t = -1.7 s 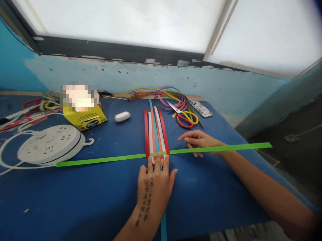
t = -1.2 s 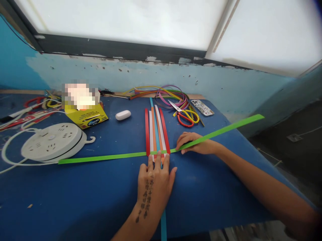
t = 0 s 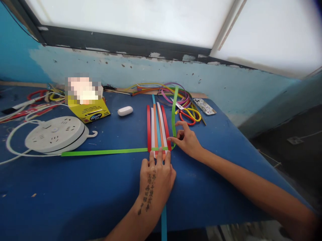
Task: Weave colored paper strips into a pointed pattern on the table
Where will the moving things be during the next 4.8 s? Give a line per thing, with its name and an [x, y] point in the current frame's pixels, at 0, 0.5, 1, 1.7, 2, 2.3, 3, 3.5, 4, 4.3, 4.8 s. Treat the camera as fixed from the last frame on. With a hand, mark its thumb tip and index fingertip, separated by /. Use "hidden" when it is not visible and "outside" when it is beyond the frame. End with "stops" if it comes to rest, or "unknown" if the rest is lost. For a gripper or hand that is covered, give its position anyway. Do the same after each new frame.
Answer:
long green paper strip: [141, 150] [140, 150] [139, 150] [139, 150] [136, 150] [128, 151] [125, 150] [126, 150] [128, 149] stops
left hand: [169, 163]/[169, 150] [169, 164]/[169, 150] [169, 164]/[169, 151] [172, 159]/[170, 150] [165, 156]/[167, 152] [158, 148]/[162, 149] [166, 141]/[169, 142] [169, 145]/[172, 143] [171, 148]/[171, 142] stops
right hand: [168, 138]/[174, 127] [173, 144]/[170, 142] [175, 144]/[167, 145] [169, 148]/[168, 146] [169, 149]/[168, 146] [169, 149]/[168, 146] [168, 149]/[167, 146] [176, 144]/[167, 146] [172, 143]/[174, 136] [171, 141]/[175, 137] [173, 143]/[170, 141]

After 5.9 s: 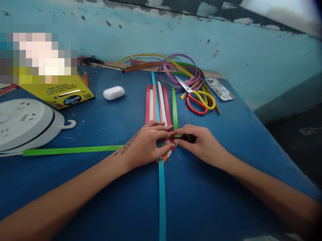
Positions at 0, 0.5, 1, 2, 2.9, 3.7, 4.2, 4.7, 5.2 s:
left hand: [175, 146]/[175, 139] [174, 145]/[176, 138] [172, 146]/[175, 133] [173, 144]/[179, 137] stops
right hand: [175, 141]/[170, 136] [175, 141]/[174, 139] [177, 143]/[174, 143] [182, 152]/[174, 144] [188, 155]/[173, 147] [186, 157]/[174, 151] [180, 140]/[181, 142] [177, 143]/[178, 148] [177, 142]/[179, 146]

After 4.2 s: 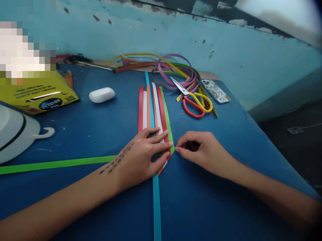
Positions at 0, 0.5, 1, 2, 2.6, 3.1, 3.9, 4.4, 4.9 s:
scissors with red and yellow handles: [190, 96] [190, 96] [190, 96] [217, 90] [205, 125] [208, 128] [209, 126] [209, 126] [206, 128]
left hand: [169, 153]/[175, 144] [168, 154]/[175, 146] [167, 155]/[174, 146] [165, 156]/[175, 146] [166, 157]/[174, 153] [167, 156]/[174, 149] [167, 155]/[174, 142] stops
right hand: [178, 148]/[178, 151] [174, 152]/[175, 158] [174, 150]/[176, 155] [202, 107]/[206, 99] [177, 137]/[181, 132] [176, 140]/[183, 134] [178, 140]/[183, 133] [178, 142]/[183, 136] [177, 145]/[182, 137]

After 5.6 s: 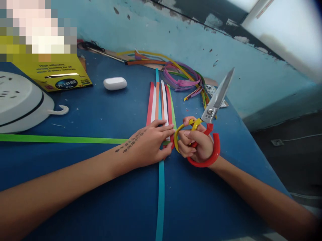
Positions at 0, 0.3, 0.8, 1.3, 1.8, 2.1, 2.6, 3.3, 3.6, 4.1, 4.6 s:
scissors with red and yellow handles: [208, 118] [206, 117] [192, 114] [192, 115] [199, 112] [203, 118] [191, 110] [201, 107] [198, 106] [200, 113] [193, 107]
right hand: [184, 131]/[187, 127] [182, 133]/[185, 127] [176, 139]/[177, 129] [179, 138]/[180, 131] [179, 133]/[182, 126] [181, 138]/[184, 131] [178, 135]/[179, 128] [183, 129]/[186, 122] [180, 131]/[182, 124] stops

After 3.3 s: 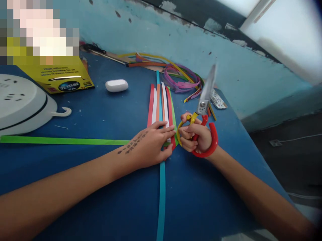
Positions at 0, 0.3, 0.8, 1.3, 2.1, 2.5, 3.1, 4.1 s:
scissors with red and yellow handles: [201, 111] [198, 110] [200, 117] [193, 111] [199, 117] [200, 119] [200, 115] [204, 115]

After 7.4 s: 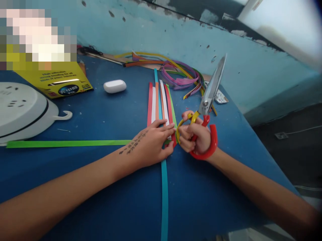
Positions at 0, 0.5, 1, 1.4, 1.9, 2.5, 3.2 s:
scissors with red and yellow handles: [204, 108] [204, 118] [204, 108] [226, 101] [211, 102] [199, 110] [201, 113]
left hand: [171, 143]/[179, 130] [171, 143]/[179, 131] [171, 143]/[179, 131] [172, 143]/[179, 129] [174, 141]/[179, 128] [174, 141]/[180, 129] [148, 116]/[148, 114]
right hand: [184, 130]/[186, 122] [184, 132]/[186, 123] [183, 133]/[185, 126] [207, 101]/[211, 106] [198, 113]/[206, 105] [195, 118]/[199, 109] [185, 130]/[177, 121]

